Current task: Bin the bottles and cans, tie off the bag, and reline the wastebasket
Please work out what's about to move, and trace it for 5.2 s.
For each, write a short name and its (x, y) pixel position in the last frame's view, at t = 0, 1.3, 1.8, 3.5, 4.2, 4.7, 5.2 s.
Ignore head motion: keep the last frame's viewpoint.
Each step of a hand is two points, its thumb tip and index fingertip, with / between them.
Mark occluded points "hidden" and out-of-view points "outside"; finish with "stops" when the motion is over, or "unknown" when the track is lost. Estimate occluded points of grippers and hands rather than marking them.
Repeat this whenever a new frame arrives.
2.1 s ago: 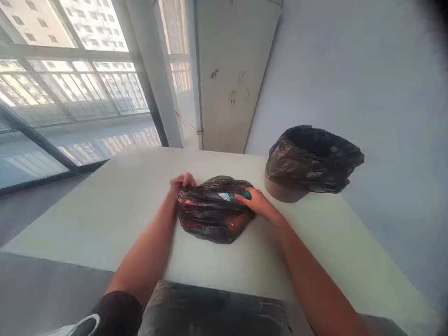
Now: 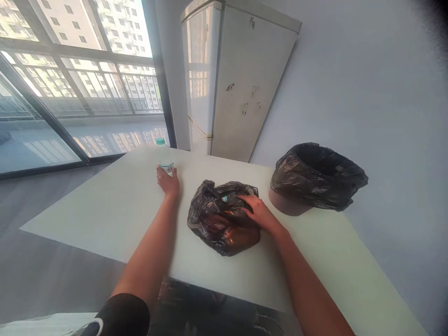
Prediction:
loose black plastic bag: (223, 219) (226, 215) (224, 212) (224, 210) (233, 212) (236, 214) (241, 215)
clear bottle with teal cap: hidden (250, 199) (255, 190) (136, 185) stops
left hand: (175, 170)/(159, 164) (220, 190)/(220, 189) (214, 184)/(214, 185) (156, 198)/(138, 194) (212, 208)/(214, 207) (213, 211)/(214, 216) (204, 208)/(205, 215)
right hand: (243, 207)/(237, 197) (245, 204)/(245, 191) (253, 196)/(266, 186) (241, 206)/(235, 200) (236, 212)/(232, 211) (233, 210)/(230, 204) (276, 195)/(263, 184)

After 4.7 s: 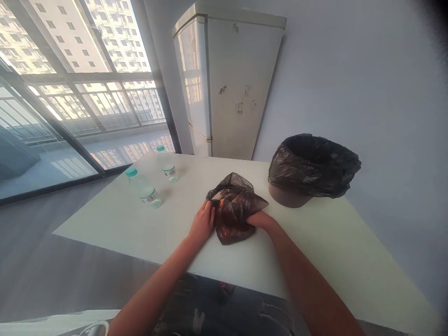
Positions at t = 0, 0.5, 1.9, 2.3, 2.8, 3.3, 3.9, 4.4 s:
loose black plastic bag: (234, 209) (239, 210) (234, 223) (232, 213) (230, 213) (235, 216) (229, 206) (224, 193)
orange soda can: hidden (261, 192) (252, 194) (192, 173) (187, 177) stops
orange soda can: hidden (237, 228) hidden hidden hidden hidden (242, 215) (244, 196)
left hand: (214, 208)/(215, 212) (205, 206)/(207, 212) (246, 207)/(246, 183) (207, 180)/(197, 170) (197, 184)/(185, 176) (218, 198)/(222, 192) (215, 202)/(225, 197) (226, 207)/(231, 200)
right hand: (232, 205)/(229, 201) (271, 188)/(259, 179) (241, 204)/(255, 181) (253, 190)/(253, 197) (238, 205)/(233, 201) (248, 211)/(252, 219) (241, 225)/(228, 213) (240, 205)/(237, 190)

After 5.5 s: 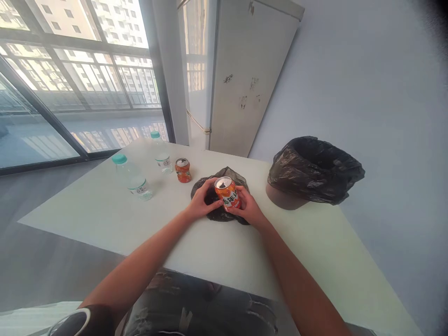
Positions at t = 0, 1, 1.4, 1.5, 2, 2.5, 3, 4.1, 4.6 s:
loose black plastic bag: (221, 194) (220, 198) (233, 198) (232, 193) (230, 175) (228, 178) (229, 179) (227, 183) (235, 192)
orange soda can: (227, 193) (172, 192) stops
left hand: (223, 204)/(220, 180) (175, 200)/(159, 190) (219, 198)/(217, 195) (220, 187)/(219, 185) (220, 175)/(222, 174) (221, 175)/(220, 173) (215, 171)/(211, 170) (232, 191)/(233, 197) (229, 187)/(228, 193)
right hand: (228, 210)/(231, 191) (229, 212)/(227, 209) (252, 188)/(251, 182) (258, 186)/(258, 182) (230, 194)/(230, 192) (235, 192)/(234, 191) (247, 191)/(250, 181) (228, 212)/(235, 187) (243, 207)/(240, 217)

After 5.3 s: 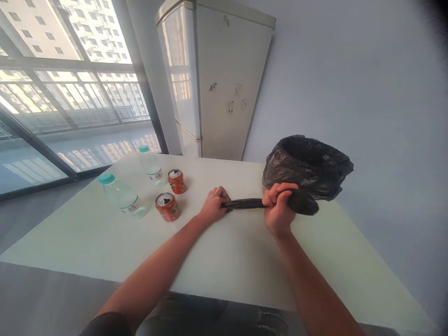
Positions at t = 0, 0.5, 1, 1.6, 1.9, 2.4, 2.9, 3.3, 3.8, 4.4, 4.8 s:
loose black plastic bag: (258, 203) (230, 209) (236, 203) (240, 207) (238, 204) (232, 208) (231, 202) (227, 198) (233, 204) (233, 236) (239, 254)
small mauve wastebasket: (283, 185) (283, 185) (283, 185) (283, 185) (283, 185) (283, 185) (283, 185) (283, 185) (283, 185) (280, 190) (248, 199)
black bin liner: (307, 168) (307, 168) (307, 168) (307, 168) (307, 168) (307, 168) (307, 168) (307, 168) (307, 168) (298, 161) (260, 168)
left hand: (228, 207)/(230, 209) (233, 205)/(235, 209) (229, 220)/(230, 217) (241, 213)/(232, 218) (233, 195)/(236, 214) (237, 206)/(238, 211) (235, 201)/(238, 207) (234, 199)/(233, 204) (238, 207)/(240, 203) (230, 241)/(239, 242) (237, 259)/(245, 261)
right hand: (279, 189)/(276, 191) (238, 199)/(232, 199) (247, 189)/(248, 183) (247, 186)/(244, 196) (240, 201)/(241, 196) (240, 205)/(234, 190) (234, 198)/(230, 197) (235, 200)/(230, 188) (236, 200)/(234, 196) (291, 165)/(299, 160) (251, 173)/(259, 173)

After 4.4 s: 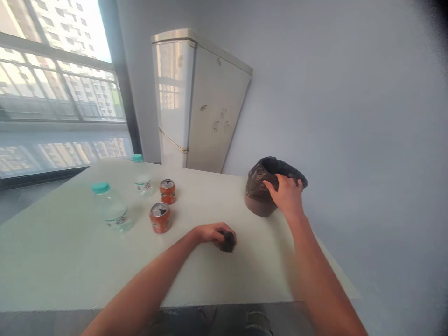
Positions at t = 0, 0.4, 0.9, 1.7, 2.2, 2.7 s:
loose black plastic bag: (227, 242) (231, 259) (230, 252) (228, 243) (233, 242) (235, 244)
clear bottle with teal cap: (112, 208) (112, 208) (112, 208) (253, 161) (227, 181) (227, 181)
small mauve wastebasket: (262, 200) (238, 208) (223, 209) stops
black bin liner: (274, 177) (249, 182) (227, 186) stops
left hand: (225, 247)/(232, 247) (232, 262)/(238, 264) unknown
right hand: (271, 180)/(276, 177) (244, 185)/(248, 185) (99, 208)/(107, 188) (267, 138)/(266, 142) (233, 171)/(234, 161) (232, 239)/(234, 228)

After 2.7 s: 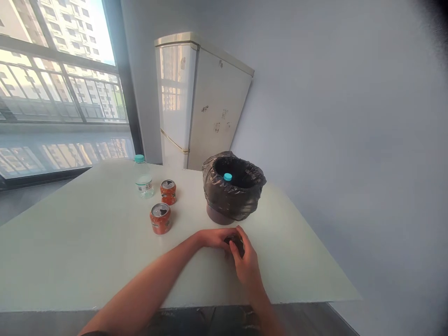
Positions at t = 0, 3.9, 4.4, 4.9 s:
loose black plastic bag: (236, 245) (262, 223) stops
orange soda can: (169, 192) (232, 170) hidden hidden
orange soda can: (161, 218) (161, 218) (158, 217) (233, 166)
left hand: (234, 258)/(242, 246) (236, 250)/(222, 245) unknown
right hand: (233, 239)/(234, 228) (229, 166)/(227, 162) (152, 237)/(152, 221) (228, 174)/(235, 155)

